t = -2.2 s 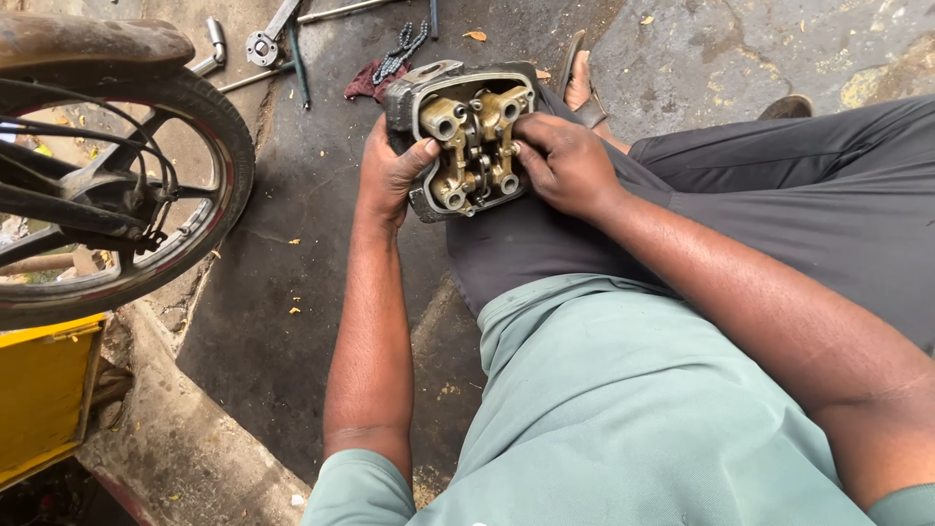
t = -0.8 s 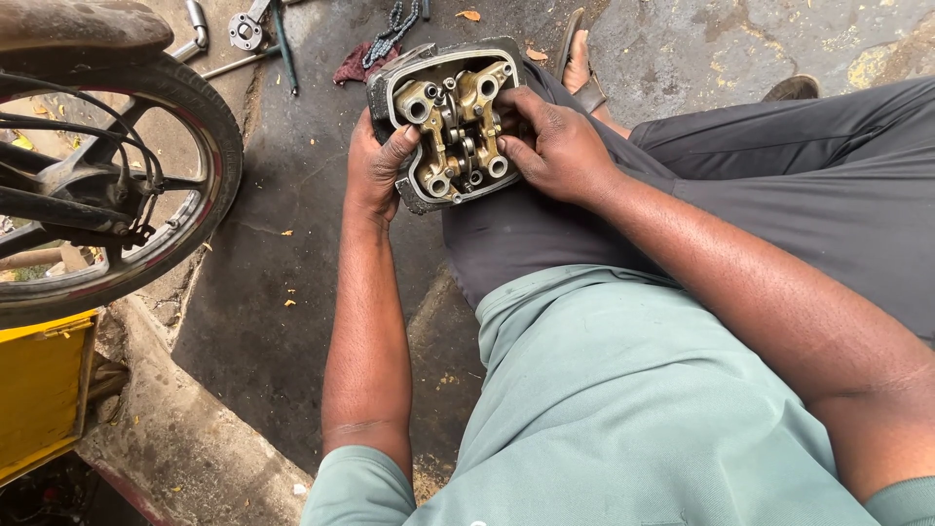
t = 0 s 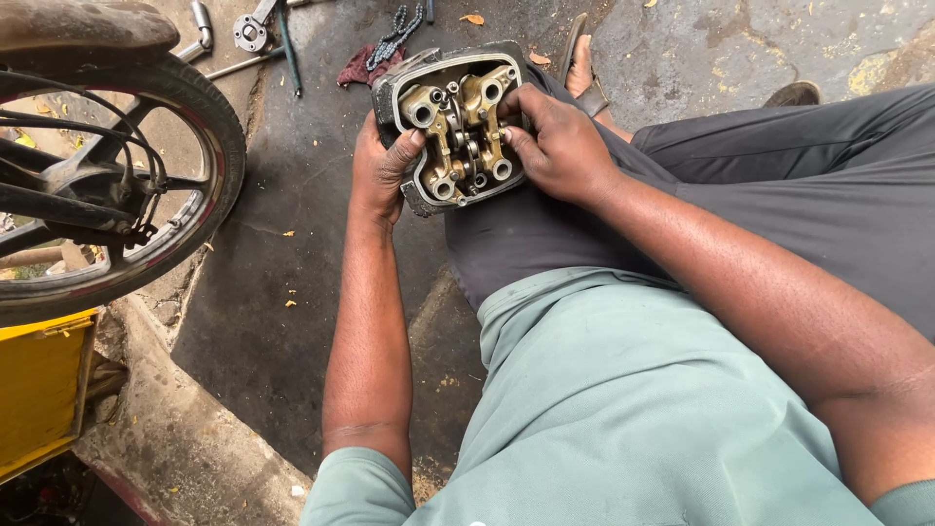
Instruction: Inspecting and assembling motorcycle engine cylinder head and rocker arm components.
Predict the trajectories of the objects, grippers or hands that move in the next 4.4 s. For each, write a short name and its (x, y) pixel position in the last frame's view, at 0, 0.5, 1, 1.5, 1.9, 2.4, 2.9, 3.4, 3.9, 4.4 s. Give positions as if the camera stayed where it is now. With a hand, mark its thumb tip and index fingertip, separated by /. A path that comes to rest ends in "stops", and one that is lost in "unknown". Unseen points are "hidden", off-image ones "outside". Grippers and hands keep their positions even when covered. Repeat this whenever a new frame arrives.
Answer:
right hand: (506, 129)/(507, 112) (510, 131)/(514, 118) (511, 143)/(514, 111) (519, 121)/(522, 110) (514, 145)/(511, 116) (510, 154)/(510, 111) (507, 137)/(508, 107) (511, 123)/(513, 110) (516, 149)/(515, 116) (518, 144)/(519, 109)

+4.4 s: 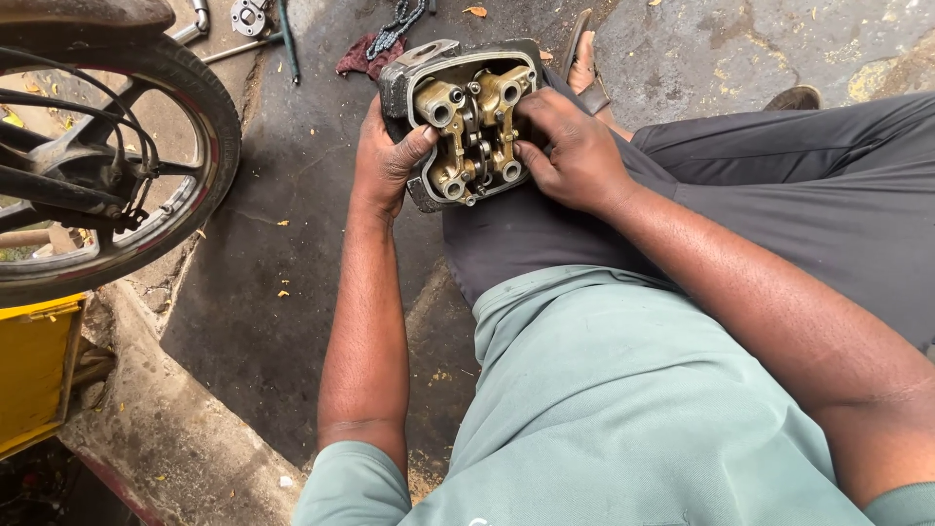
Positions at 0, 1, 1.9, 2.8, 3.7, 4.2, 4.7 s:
right hand: (519, 139)/(522, 103) (518, 129)/(517, 130) (529, 134)/(523, 116) (527, 135)/(523, 107) (527, 127)/(522, 116) (528, 138)/(530, 94) (522, 142)/(526, 111)

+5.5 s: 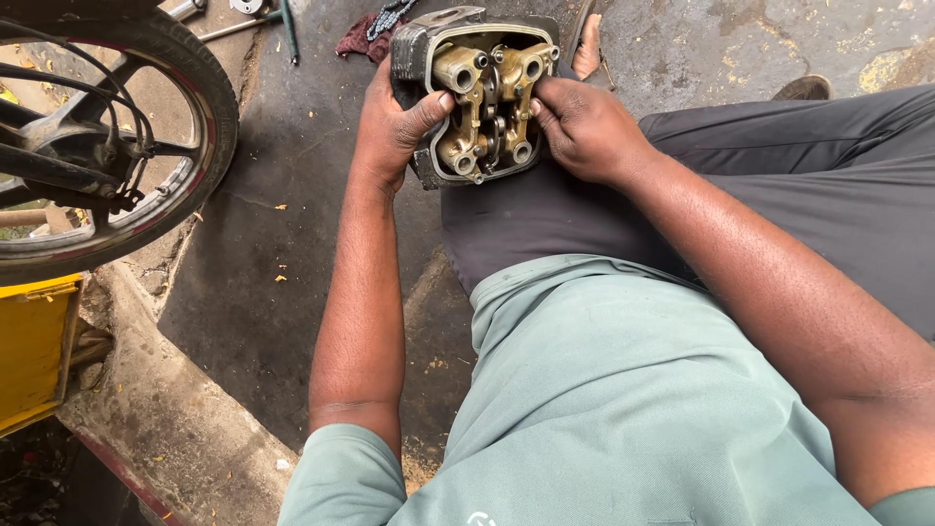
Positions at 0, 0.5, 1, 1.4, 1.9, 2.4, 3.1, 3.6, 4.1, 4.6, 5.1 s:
right hand: (533, 108)/(539, 106) (544, 91)/(547, 95) (524, 114)/(527, 83) (527, 123)/(529, 89) (535, 110)/(535, 99) (542, 97)/(543, 102) (533, 109)/(533, 94) (539, 98)/(540, 84) (532, 113)/(527, 101) (529, 106)/(516, 108) (532, 97)/(531, 123)

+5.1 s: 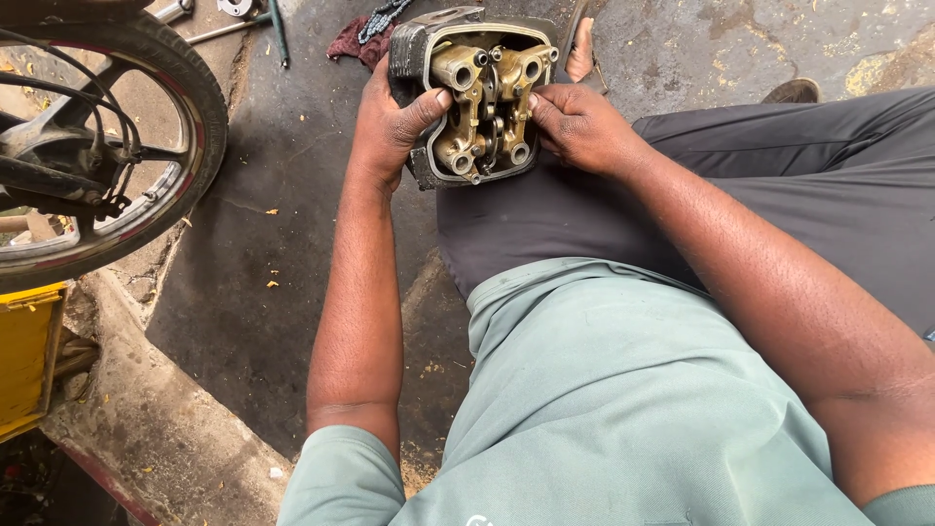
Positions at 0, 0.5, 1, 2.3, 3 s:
right hand: (529, 100)/(528, 126) (531, 109)/(533, 89) (532, 117)/(534, 100) (526, 114)/(515, 113) (533, 116)/(533, 90)

